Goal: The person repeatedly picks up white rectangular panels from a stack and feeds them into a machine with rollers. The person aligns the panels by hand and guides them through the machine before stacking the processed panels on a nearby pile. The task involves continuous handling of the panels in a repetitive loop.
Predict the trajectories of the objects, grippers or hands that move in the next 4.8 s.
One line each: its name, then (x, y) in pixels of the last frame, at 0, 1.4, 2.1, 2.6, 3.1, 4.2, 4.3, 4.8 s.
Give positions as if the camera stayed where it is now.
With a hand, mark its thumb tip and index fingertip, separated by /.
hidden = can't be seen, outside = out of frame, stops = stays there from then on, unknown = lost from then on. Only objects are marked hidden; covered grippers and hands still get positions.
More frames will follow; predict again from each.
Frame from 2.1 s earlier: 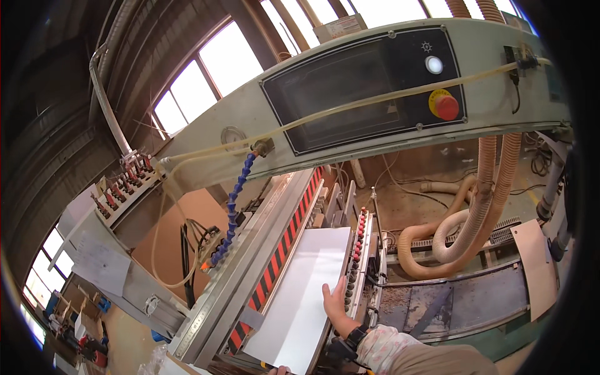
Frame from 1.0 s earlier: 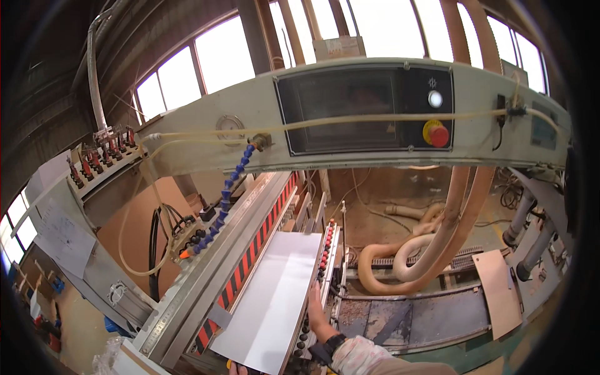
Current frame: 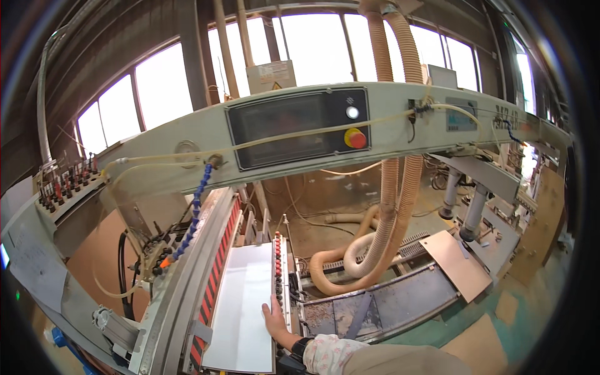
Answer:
white rectangular panel: (244, 306) (239, 305) (240, 303) (214, 300) (238, 290) (230, 289) (232, 290) (224, 288)
white rectangular panel with drilled holes: hidden hidden hidden hidden hidden hidden (261, 295) (248, 300)
left hand: outside (267, 331)/(255, 322) (265, 323)/(258, 300) (237, 309)/(231, 283) (262, 318)/(265, 302) (247, 318)/(264, 307) (249, 321)/(265, 316) (247, 318)/(248, 313)
right hand: (263, 306)/(273, 296) (344, 309)/(341, 314) (309, 332)/(304, 338) (269, 316)/(266, 314) (261, 311)/(269, 304) (264, 294)/(260, 296) (260, 292)/(260, 292) (256, 292)/(253, 298)

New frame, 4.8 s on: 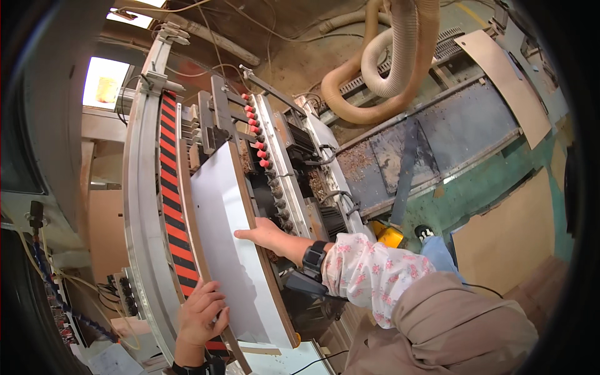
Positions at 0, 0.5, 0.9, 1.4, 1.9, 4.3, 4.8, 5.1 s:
white rectangular panel: (197, 258) (230, 242) (234, 268) stops
white rectangular panel with drilled holes: (234, 246) (310, 226) (383, 161) (301, 279) (344, 365) hidden (300, 348) (300, 348)
left hand: (228, 309)/(224, 306) (270, 292)/(267, 290) (294, 291)/(275, 275) (328, 374)/(333, 365) outside outside outside outside
right hand: (236, 233)/(244, 231) (336, 210)/(331, 207) (438, 148)/(423, 134) (369, 270)/(356, 253) (321, 338)/(319, 333) outside outside outside

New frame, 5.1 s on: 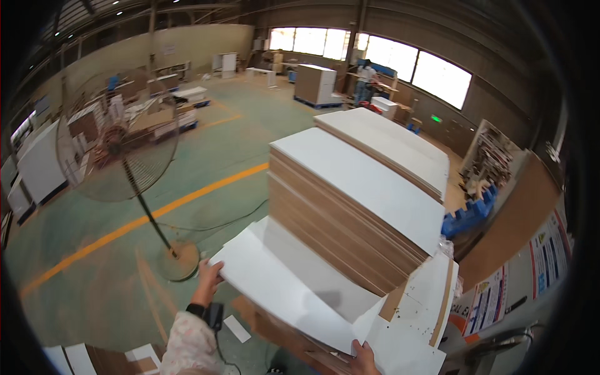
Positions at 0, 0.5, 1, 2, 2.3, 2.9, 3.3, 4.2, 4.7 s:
white rectangular panel: (291, 292) (383, 347) hidden hidden hidden hidden hidden hidden hidden
left hand: (221, 263)/(212, 259) (219, 312)/(223, 310) outside unknown
right hand: (362, 345)/(358, 341) (370, 359)/(369, 360) unknown

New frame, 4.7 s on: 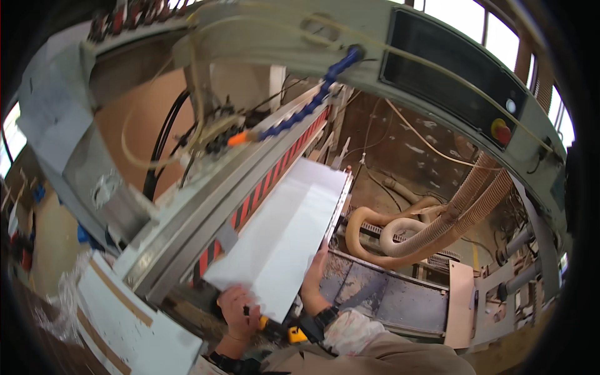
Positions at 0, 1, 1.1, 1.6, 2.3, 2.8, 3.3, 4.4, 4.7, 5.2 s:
white rectangular panel: (281, 234) (280, 233) (281, 234) (287, 232) (291, 230) (297, 226) (292, 222) (312, 216) (318, 205) (323, 203)
left hand: (259, 304)/(249, 299) (264, 290)/(258, 298) (266, 290)/(259, 297) (264, 288)/(259, 294) (287, 294)/(279, 273) (286, 292)/(282, 274) (288, 275)/(277, 255) (304, 247)/(313, 231) (305, 233)/(320, 214) (306, 233)/(323, 230)
right hand: (318, 251)/(324, 238) (320, 252)/(324, 240) (319, 253)/(323, 241) (314, 250)/(317, 241) (378, 282)/(371, 285) (370, 282)/(364, 285) (374, 291)/(369, 292) (306, 258)/(316, 242) (306, 256)/(313, 242) (303, 248)/(310, 229)

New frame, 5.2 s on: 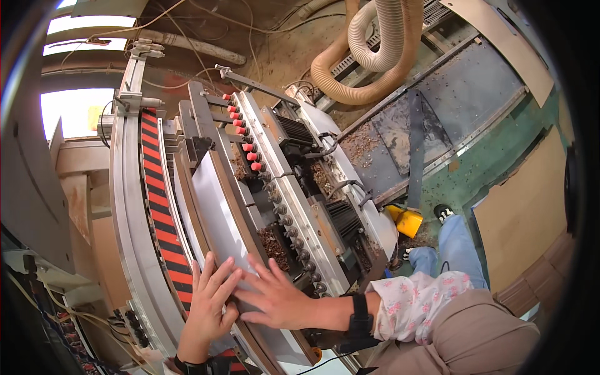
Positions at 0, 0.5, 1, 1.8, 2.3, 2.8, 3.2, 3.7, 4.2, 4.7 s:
white rectangular panel: (202, 258) (188, 268) (189, 267) (189, 265) (194, 265) (202, 265) (220, 261) (218, 256) (187, 263) (223, 252)
white rectangular panel with drilled holes: hidden hidden hidden hidden hidden hidden hidden hidden (235, 255) (311, 225)
left hand: (227, 307)/(238, 274) (218, 310)/(208, 290) (215, 310)/(206, 293) (212, 308)/(223, 283) (217, 306)/(226, 287) (226, 304)/(238, 283) (247, 292)/(257, 273) (244, 294)/(248, 280) (214, 296)/(208, 291) (255, 273)/(252, 271)
right hand: (244, 318)/(231, 286) (241, 309)/(233, 273) (230, 321)/(229, 276) (253, 290)/(237, 257) (262, 298)/(264, 260) (271, 310)/(264, 282) (278, 309)/(269, 285) (279, 304)/(273, 275) (239, 265)/(246, 258) (342, 254)/(334, 239)

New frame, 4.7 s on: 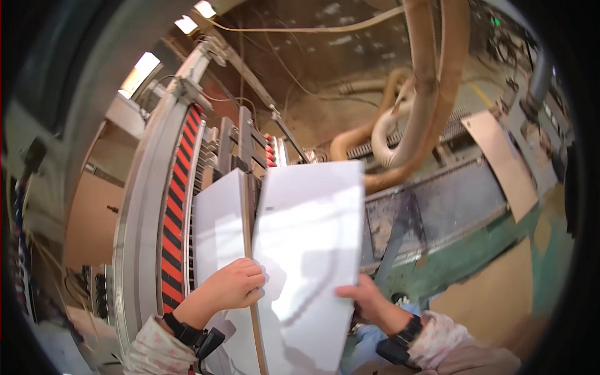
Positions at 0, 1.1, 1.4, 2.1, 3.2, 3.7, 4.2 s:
white rectangular panel: (223, 262) (232, 297) (234, 306) (234, 306) (259, 245) (243, 221) (243, 221)
white rectangular panel with drilled holes: (307, 267) (274, 329) outside outside outside stops
left hand: (257, 289)/(256, 285) outside outside outside (265, 355)/(264, 340) outside unknown
right hand: (338, 290)/(330, 281) (346, 371)/(328, 350) outside outside/(278, 371) (277, 288)/(289, 264) outside unknown

